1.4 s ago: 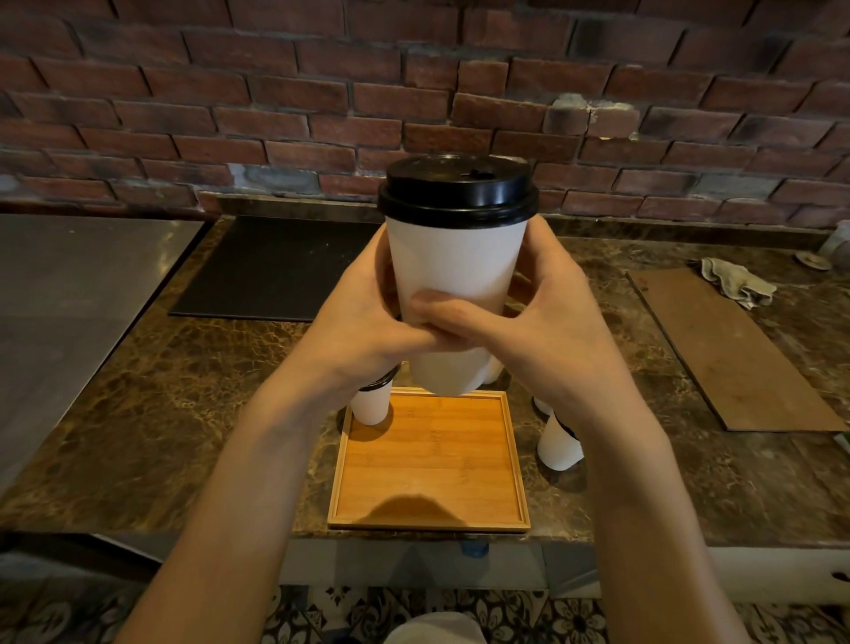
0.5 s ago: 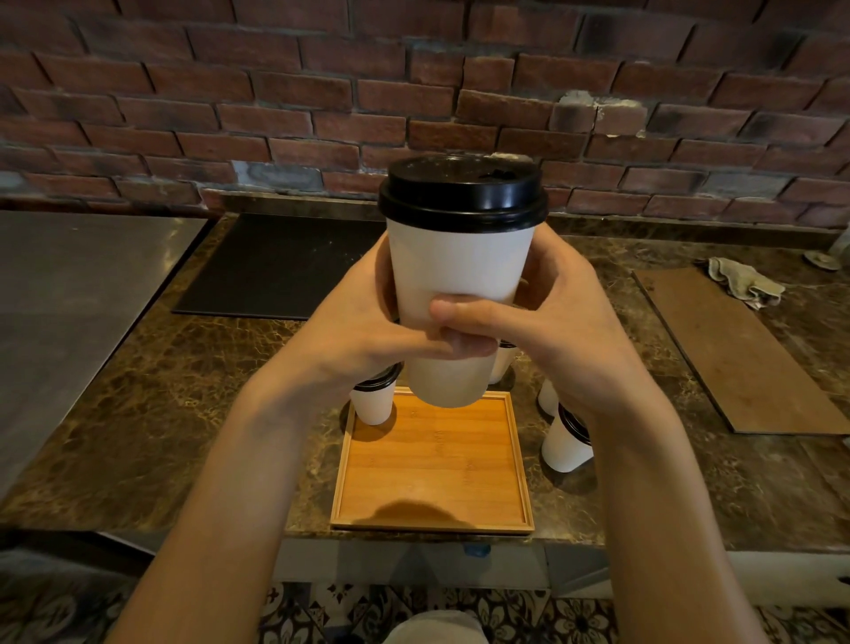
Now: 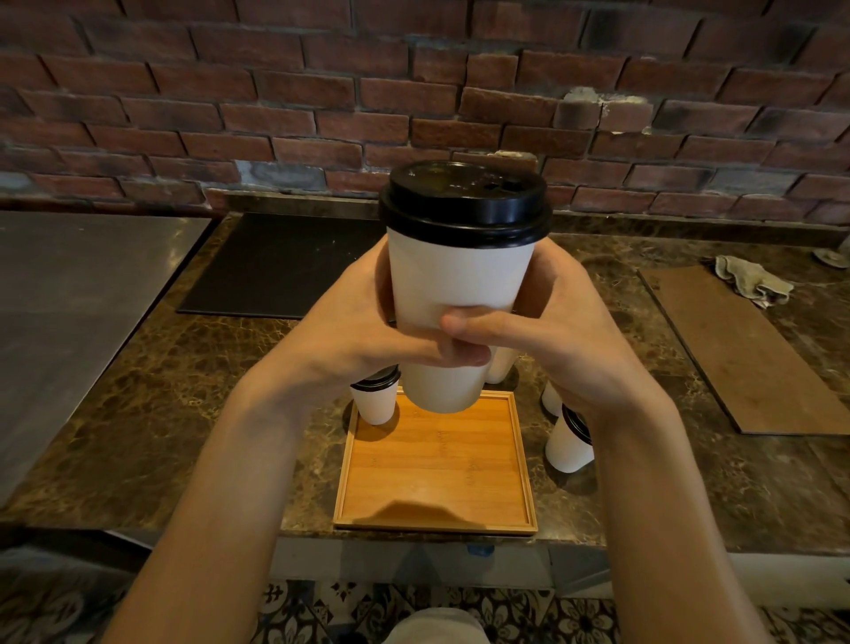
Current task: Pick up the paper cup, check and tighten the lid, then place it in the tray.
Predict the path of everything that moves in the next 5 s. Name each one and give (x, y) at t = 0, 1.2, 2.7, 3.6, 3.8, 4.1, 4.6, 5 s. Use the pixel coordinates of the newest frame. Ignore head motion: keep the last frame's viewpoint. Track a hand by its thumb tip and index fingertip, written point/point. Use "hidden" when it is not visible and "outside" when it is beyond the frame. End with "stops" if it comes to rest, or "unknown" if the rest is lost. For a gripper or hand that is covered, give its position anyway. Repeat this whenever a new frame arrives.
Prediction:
white paper cup with black lid: (458, 281) (438, 269) (431, 444) (355, 457) (357, 458) (364, 463) stops
white paper cup with black lid: (499, 367) (499, 367) (499, 367) (499, 367) (499, 367) (499, 367) (458, 307) (463, 299)
left hand: (459, 353)/(466, 246) (450, 345)/(443, 228) (314, 460)/(288, 429) (314, 460)/(288, 431) (313, 460)/(289, 430) (318, 455)/(293, 427) (326, 457)/(295, 425) (325, 462)/(294, 424)
right hand: (442, 329)/(460, 226) (413, 306)/(454, 206) (406, 481)/(448, 420) (329, 499)/(378, 426) (356, 504)/(387, 419) (460, 380)/(509, 340) (468, 349)/(517, 317) (480, 351)/(514, 321)

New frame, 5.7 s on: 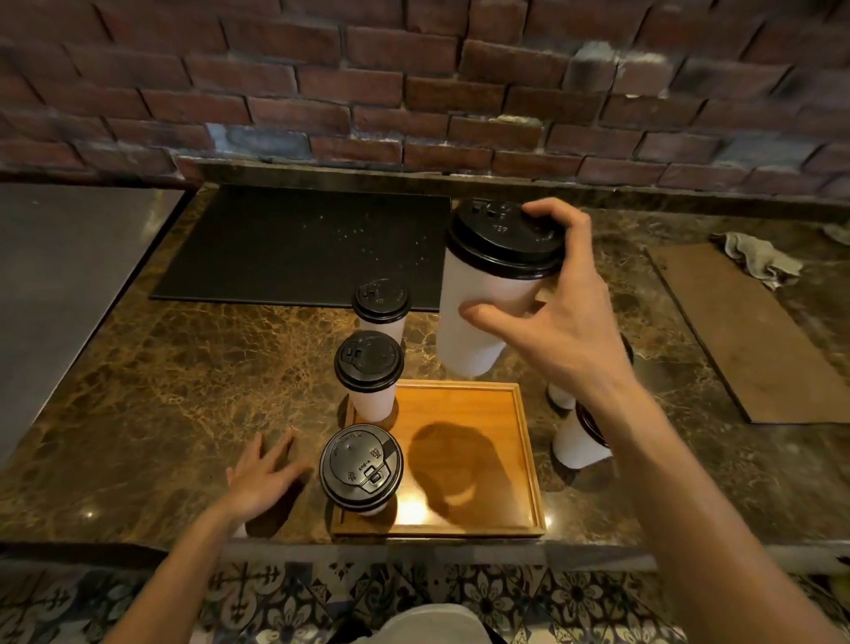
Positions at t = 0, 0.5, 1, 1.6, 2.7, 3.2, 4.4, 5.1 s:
white paper cup with black lid: (491, 283) (427, 346) (410, 374) (396, 351) (413, 336) (406, 328) (418, 314) (402, 266)
left hand: (307, 449)/(287, 426) (466, 473)/(347, 308) (453, 504)/(425, 379) (462, 431)/(388, 322) (444, 448)/(439, 323) (470, 400)/(414, 282) (479, 370)/(433, 297) (468, 363)/(410, 246)
right hand: (464, 310)/(522, 202) (369, 415)/(478, 212) (335, 450)/(329, 227) (270, 273)/(344, 204) (346, 249)/(313, 192) (278, 233)/(293, 190) (304, 142)/(333, 137) (228, 49)/(267, 90)

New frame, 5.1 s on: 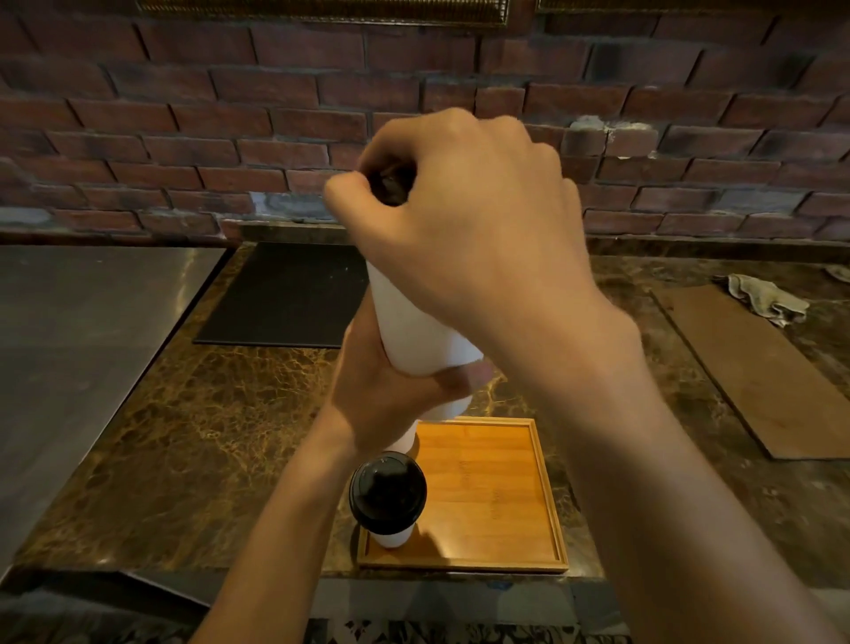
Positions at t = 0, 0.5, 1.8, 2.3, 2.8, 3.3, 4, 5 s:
white paper cup with black lid: (432, 299) (429, 298) (449, 302) (467, 331) (470, 304) (473, 310) (476, 305) (471, 294)
left hand: (483, 372)/(435, 286) (485, 381)/(441, 276) (485, 396)/(448, 288) (480, 378)/(476, 336) (497, 380)/(468, 290) (488, 389)/(474, 292) (496, 388)/(478, 288) (510, 366)/(464, 280)
right hand: (330, 165)/(343, 183) (332, 162)/(324, 173) (409, 372)/(441, 246) (406, 354)/(478, 280) (423, 329)/(471, 253) (449, 347)/(456, 269) (443, 353)/(460, 261) (423, 338)/(473, 238)

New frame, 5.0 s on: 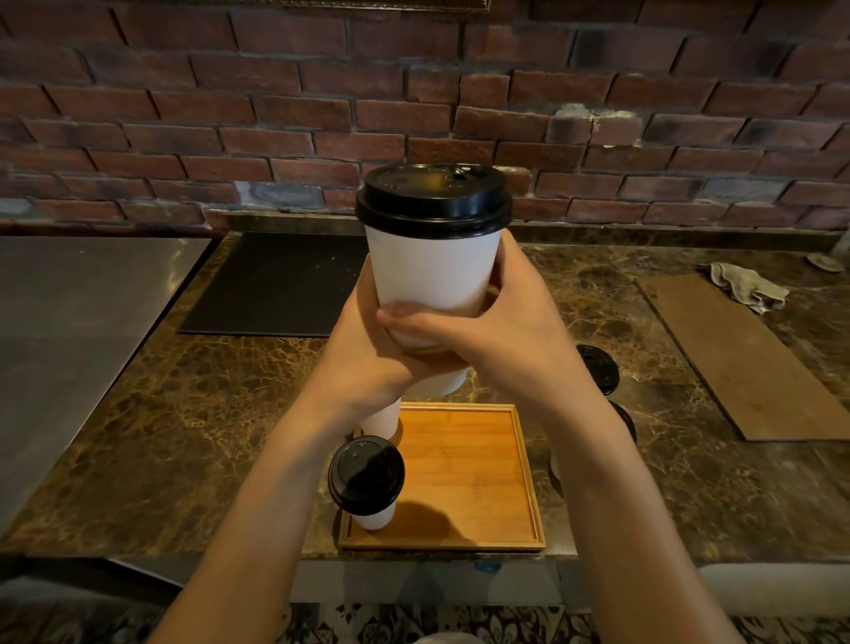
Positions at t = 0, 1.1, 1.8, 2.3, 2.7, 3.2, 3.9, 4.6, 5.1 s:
white paper cup with black lid: (433, 275) (434, 286) (435, 273) (446, 280) (449, 300) (441, 279) (447, 272) (459, 288) (455, 288)
left hand: (468, 344)/(429, 262) (461, 361)/(432, 261) (482, 345)/(431, 251) (463, 374)/(463, 289) (462, 386)/(474, 300) (471, 369)/(453, 279) (481, 349)/(447, 260) (471, 396)/(481, 282) (468, 375)/(474, 280)
right hand: (384, 317)/(437, 220) (394, 337)/(434, 235) (389, 303)/(453, 212) (426, 319)/(446, 225) (447, 329)/(438, 253) (413, 304)/(439, 224) (397, 286)/(460, 212) (462, 315)/(447, 232) (445, 305)/(442, 225)

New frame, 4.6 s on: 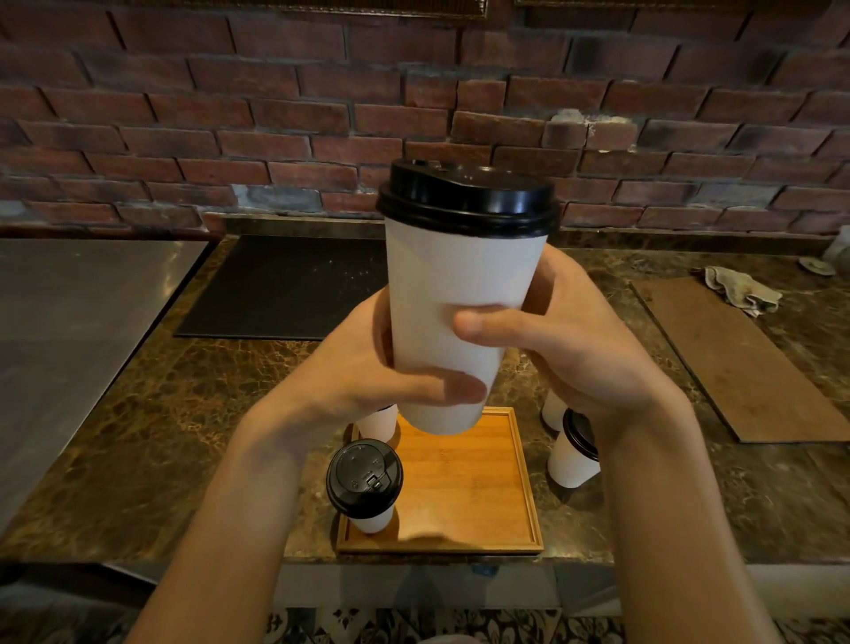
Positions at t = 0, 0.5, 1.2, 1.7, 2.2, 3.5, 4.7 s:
white paper cup with black lid: (458, 292) (454, 292) (459, 275) (464, 274) (464, 305) (454, 281) (449, 284)
left hand: (471, 399)/(479, 286) (468, 379)/(473, 284) (494, 357)/(449, 256) (480, 366)/(469, 260) (472, 395)/(485, 295) (477, 358)/(458, 260) (479, 367)/(454, 262)
right hand: (462, 320)/(446, 237) (445, 309)/(441, 230) (412, 277)/(472, 205) (446, 294)/(456, 210) (463, 329)/(443, 254) (433, 292)/(450, 218) (427, 304)/(445, 226)

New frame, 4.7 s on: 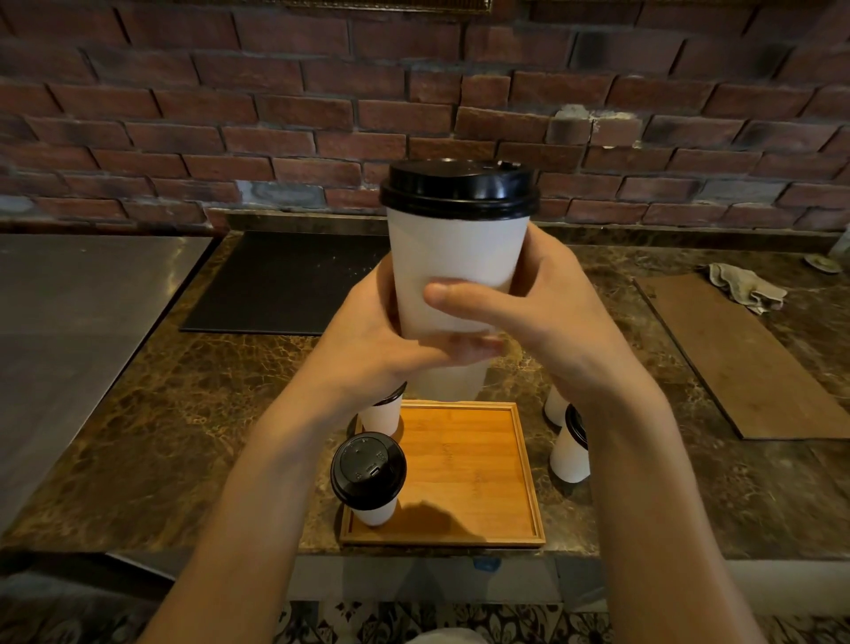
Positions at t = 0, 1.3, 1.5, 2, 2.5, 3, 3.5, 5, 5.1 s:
left hand: (483, 358)/(458, 254) (460, 363)/(473, 268) (461, 358)/(473, 269) (475, 339)/(439, 248) (471, 338)/(441, 243) (466, 349)/(469, 256) (464, 361)/(479, 269) (484, 365)/(466, 258) (481, 366)/(470, 260)
right hand: (432, 294)/(450, 218) (468, 289)/(446, 225) (455, 288)/(443, 223) (399, 284)/(454, 215) (405, 272)/(462, 201) (445, 284)/(457, 202) (452, 304)/(443, 226) (447, 282)/(459, 208) (455, 285)/(455, 214)

